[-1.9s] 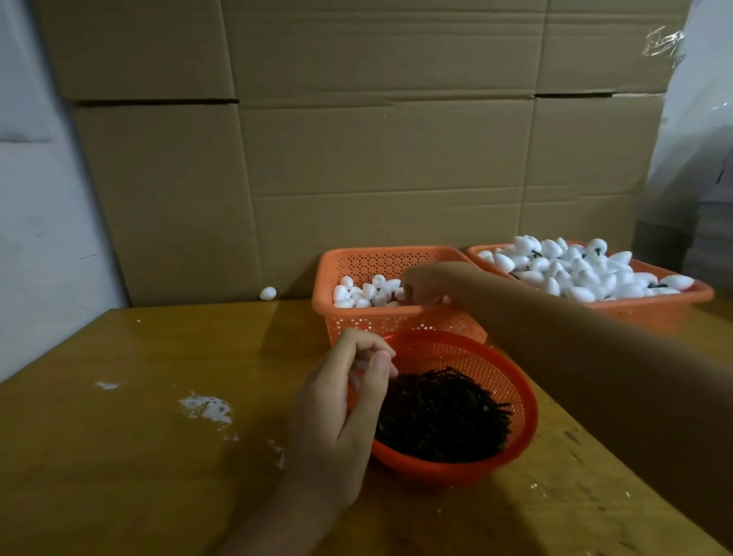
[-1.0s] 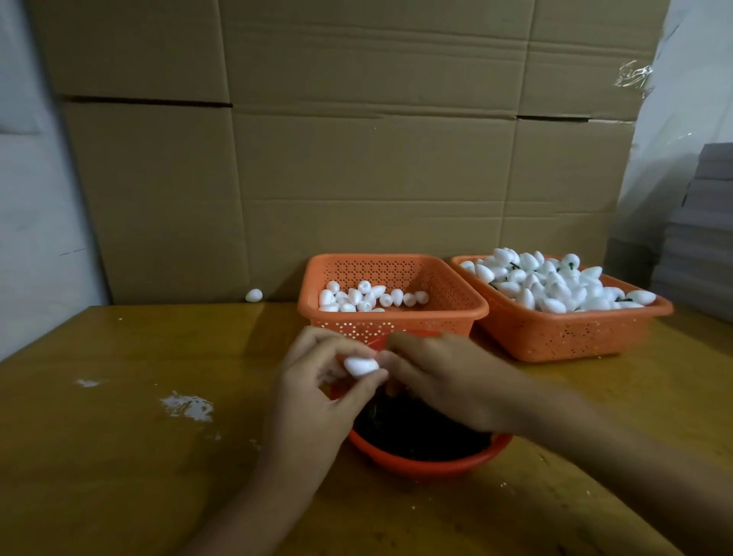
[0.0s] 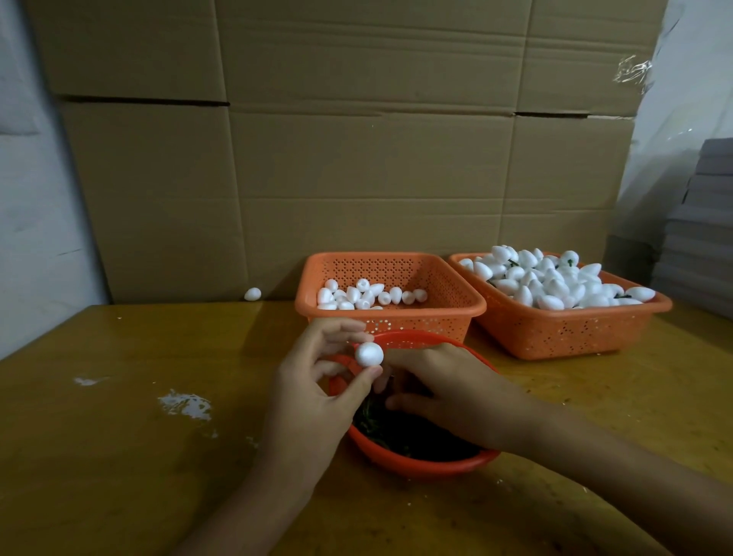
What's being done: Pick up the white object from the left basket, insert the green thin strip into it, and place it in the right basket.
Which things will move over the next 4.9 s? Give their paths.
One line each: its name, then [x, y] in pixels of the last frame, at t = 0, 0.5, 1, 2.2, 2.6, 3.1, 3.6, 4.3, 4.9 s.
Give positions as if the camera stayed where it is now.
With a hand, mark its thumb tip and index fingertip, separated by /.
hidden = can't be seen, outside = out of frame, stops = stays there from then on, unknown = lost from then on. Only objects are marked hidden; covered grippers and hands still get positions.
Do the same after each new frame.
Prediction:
white foam bud: [369, 354] [366, 356] [366, 358] [362, 355] [364, 359] [367, 360] [369, 363] [426, 254] hidden
left hand: [379, 369]/[368, 332] [379, 370]/[381, 338] [388, 366]/[368, 344] [381, 373]/[353, 352] [386, 371]/[366, 342] [387, 374]/[364, 347] [389, 377]/[375, 353] [387, 367]/[329, 290] [369, 363]/[377, 342]
right hand: [389, 401]/[368, 376] [396, 412]/[379, 395] [393, 382]/[384, 371] [408, 345]/[397, 328] [406, 340]/[394, 325] [402, 343]/[389, 330] [393, 356]/[383, 335] [442, 266]/[438, 275] [447, 237]/[448, 234]

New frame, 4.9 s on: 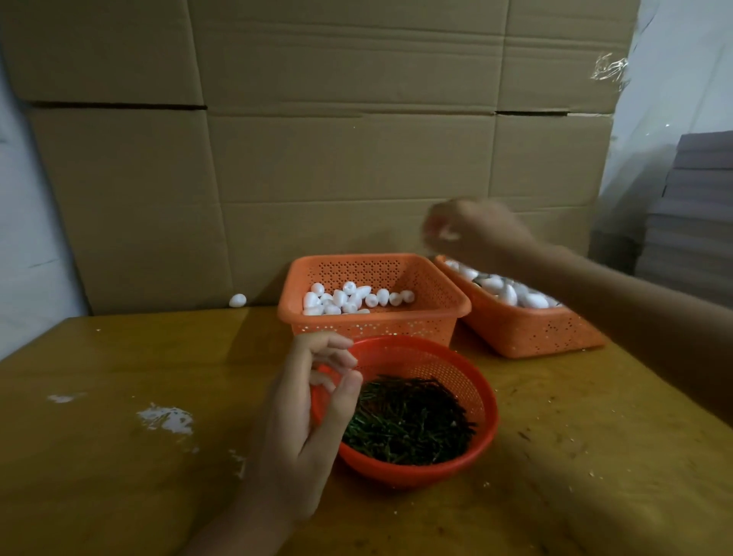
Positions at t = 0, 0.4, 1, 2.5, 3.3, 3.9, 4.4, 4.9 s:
thin green stem: hidden hidden hidden hidden hidden [371, 372] [369, 353] [371, 358]
left hand: [349, 371]/[358, 349] [358, 372]/[371, 382] [366, 378]/[368, 373] [358, 378]/[360, 348] [367, 384]/[358, 342] [361, 373]/[345, 349] [351, 369]/[332, 345] [348, 366]/[340, 339]
right hand: [430, 238]/[431, 234] [357, 317]/[353, 309] [359, 305]/[357, 295] [371, 418]/[365, 400] [374, 426]/[381, 404] [382, 380]/[383, 368] [383, 362]/[375, 353] [375, 372]/[365, 334]

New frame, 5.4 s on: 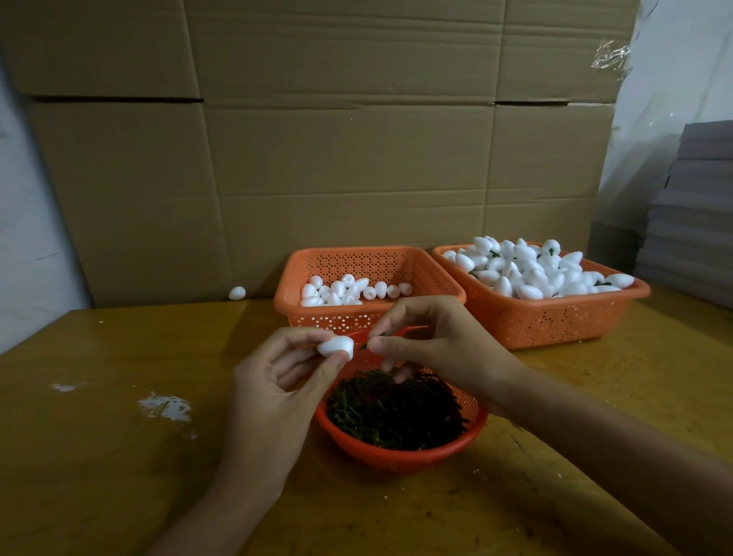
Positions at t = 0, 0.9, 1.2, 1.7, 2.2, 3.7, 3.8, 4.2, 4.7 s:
white foam bud: [337, 347] [358, 357] [362, 360] [406, 269] hidden hidden hidden hidden hidden
white foam bud: hidden hidden hidden hidden hidden hidden [349, 288] [352, 313] [359, 364]
left hand: [343, 356]/[331, 334] [366, 375]/[357, 340] [365, 378]/[361, 343] [350, 352]/[344, 310] [355, 363]/[367, 353] [350, 368]/[367, 356] [350, 368]/[366, 355] [360, 375]/[336, 303] [368, 370]/[370, 351]
right hand: [374, 345]/[374, 341] [367, 366]/[365, 340] [366, 367]/[371, 344] [409, 295]/[422, 276] [587, 266]/[588, 260] unknown

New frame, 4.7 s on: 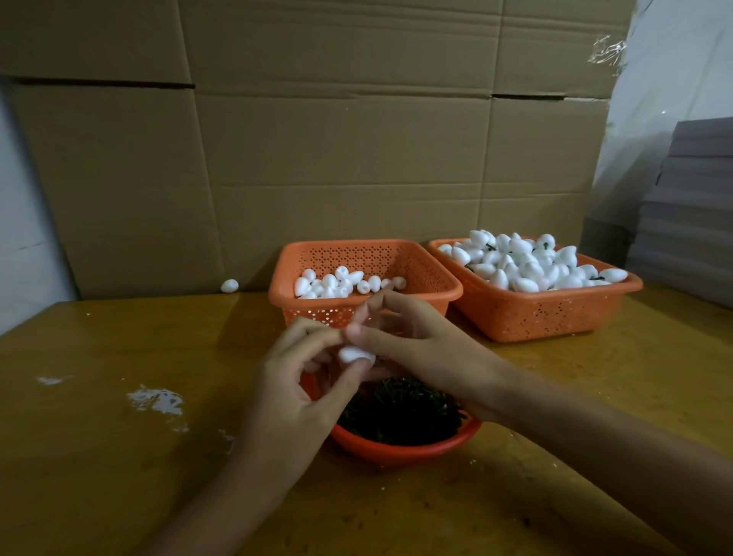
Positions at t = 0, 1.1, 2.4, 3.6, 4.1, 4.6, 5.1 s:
white foam bud: [356, 355] [341, 343] [341, 348] [336, 344] [333, 346] [318, 338] [321, 340]
left hand: [366, 361]/[368, 342] [354, 352]/[353, 336] [355, 354]/[357, 336] [350, 359]/[347, 332] [346, 349]/[346, 336] [321, 338]/[317, 327] [322, 338]/[315, 332]
right hand: [352, 330]/[353, 329] [371, 375]/[347, 370] [375, 395]/[340, 376] [362, 364]/[358, 349] [351, 364]/[346, 335] [357, 349]/[356, 338] [350, 350]/[349, 338]

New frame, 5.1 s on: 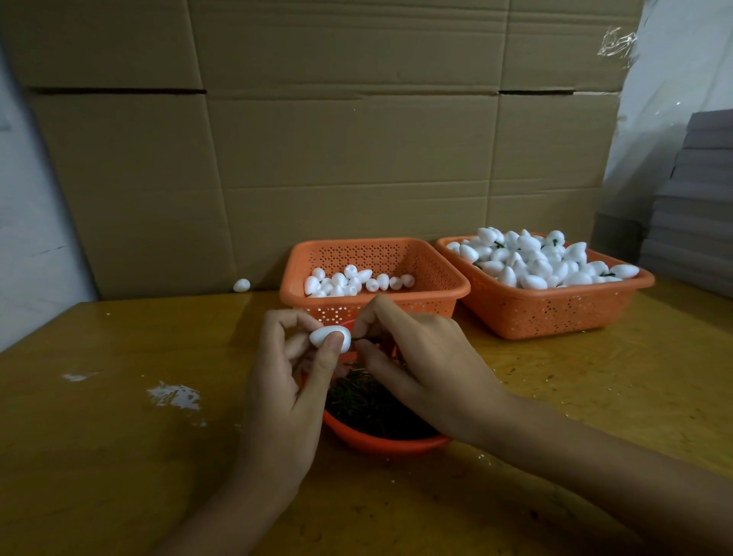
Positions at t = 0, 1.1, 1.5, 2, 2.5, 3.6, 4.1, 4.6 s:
white foam bud: [331, 338] [337, 344] [341, 347] [492, 283] [581, 245] hidden hidden hidden
left hand: [333, 336]/[326, 330] [336, 336]/[333, 335] [342, 335]/[338, 338] unknown
right hand: [359, 347]/[358, 336] [351, 359]/[371, 346] [349, 366]/[371, 351] unknown

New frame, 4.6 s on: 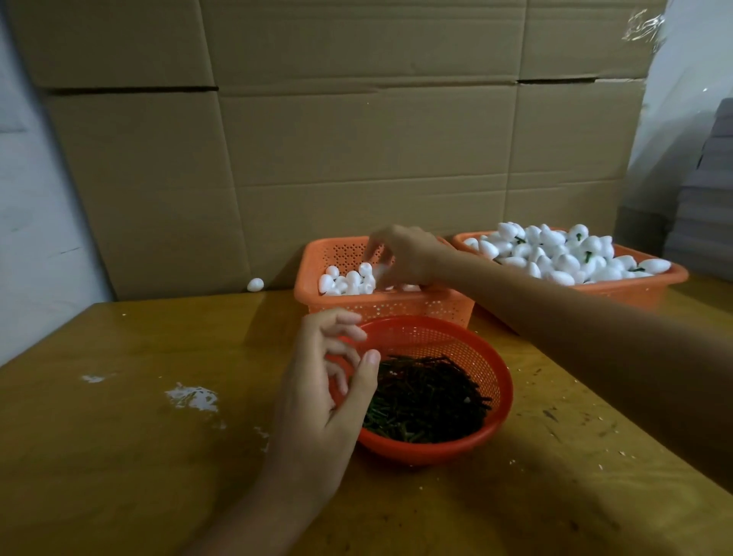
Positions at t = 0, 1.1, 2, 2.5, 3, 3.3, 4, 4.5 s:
white foam bud: hidden [364, 342] [361, 342] [363, 340] [363, 342] [358, 338] [380, 347] [385, 342]
thin green stem: hidden hidden hidden [377, 366] [396, 337] [388, 340] hidden hidden
left hand: [375, 352]/[365, 325] [373, 347]/[366, 333] [370, 344]/[365, 334] [366, 336]/[362, 331] [370, 356]/[367, 332] [353, 337]/[355, 319] [384, 355]/[370, 320] [393, 360]/[376, 320]
right hand: [378, 280]/[368, 257] [390, 406]/[378, 391] [384, 373]/[391, 381] [388, 366]/[394, 359] [404, 351]/[396, 336] [402, 350]/[389, 337] [395, 363]/[405, 342] [395, 354]/[413, 329]

